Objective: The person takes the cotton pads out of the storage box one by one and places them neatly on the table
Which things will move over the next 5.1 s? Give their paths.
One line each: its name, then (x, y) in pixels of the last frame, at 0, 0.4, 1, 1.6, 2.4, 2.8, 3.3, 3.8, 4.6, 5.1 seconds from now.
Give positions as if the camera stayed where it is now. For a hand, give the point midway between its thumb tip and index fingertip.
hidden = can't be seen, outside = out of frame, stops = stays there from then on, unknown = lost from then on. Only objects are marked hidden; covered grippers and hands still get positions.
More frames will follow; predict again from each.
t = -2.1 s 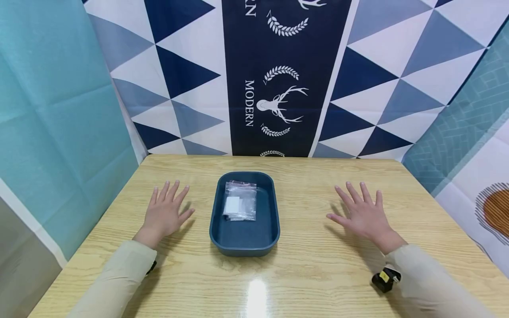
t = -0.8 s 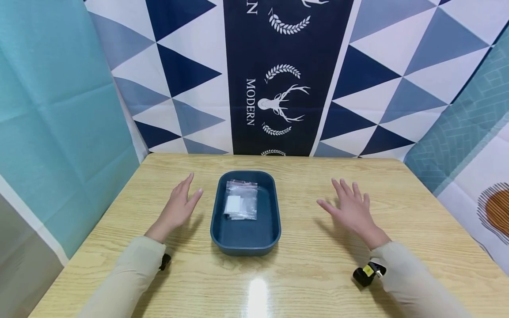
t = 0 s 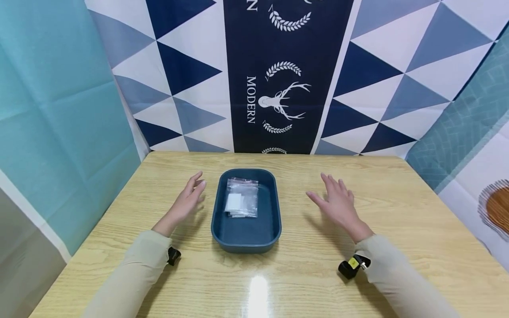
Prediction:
left hand: (211, 177) (217, 183) (226, 190) stops

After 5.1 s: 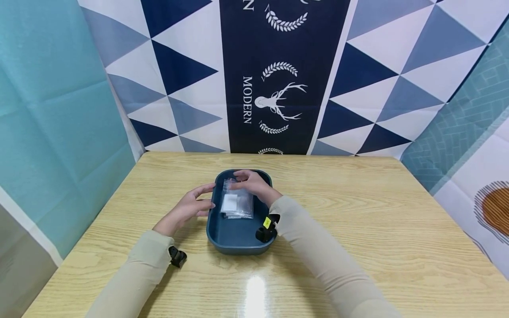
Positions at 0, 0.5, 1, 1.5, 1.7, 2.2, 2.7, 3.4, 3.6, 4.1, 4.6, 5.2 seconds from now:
white cotton pad in clear zip bag: (236, 198) (236, 198) (235, 200) (234, 199) (234, 197) (234, 193) (235, 188) (237, 191) (243, 192) (259, 192) (278, 193) (293, 193)
right hand: (239, 180) (236, 194) (237, 202) (239, 202) (239, 199) (239, 195) (240, 191) (244, 194) (249, 195) (267, 196) (285, 196) (300, 196)

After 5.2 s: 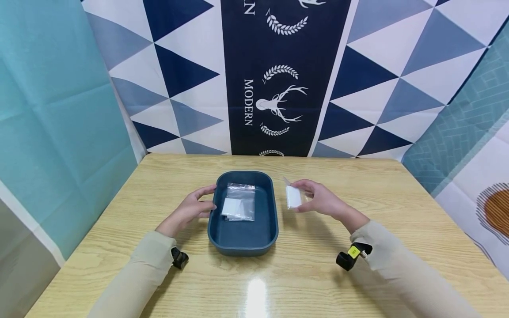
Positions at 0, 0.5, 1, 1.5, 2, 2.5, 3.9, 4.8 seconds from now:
right hand: (301, 198) (303, 198) (300, 200) (299, 201) (300, 198) (300, 190) (283, 174) (262, 170)

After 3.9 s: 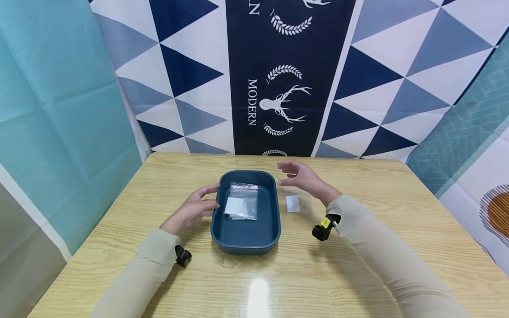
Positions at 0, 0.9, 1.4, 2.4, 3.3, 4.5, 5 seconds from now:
right hand: (286, 173) (265, 169) (253, 169) (241, 185) (240, 204) (243, 199) (243, 194)

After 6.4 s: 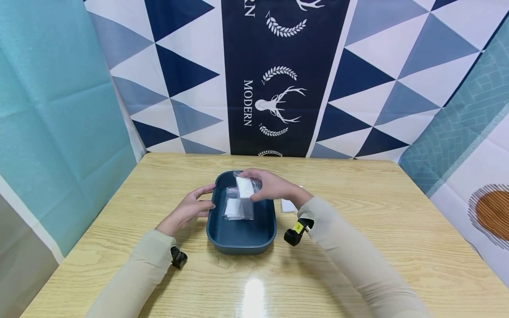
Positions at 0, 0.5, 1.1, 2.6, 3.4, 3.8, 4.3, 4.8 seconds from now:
white cotton pad in clear zip bag: (247, 186) (258, 187) (274, 194) (315, 204) (319, 199) (317, 201) stops
right hand: (252, 188) (263, 188) (280, 196) (321, 206) (327, 200) (325, 203) (325, 208) (325, 199)

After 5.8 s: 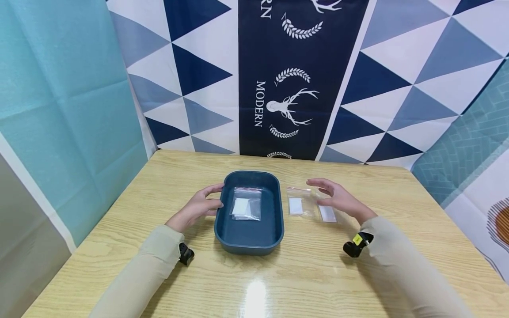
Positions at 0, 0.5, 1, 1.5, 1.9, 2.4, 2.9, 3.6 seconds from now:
right hand: (319, 191) (309, 183) (298, 177) (289, 171) (280, 168) (273, 164) (261, 163) (247, 175)

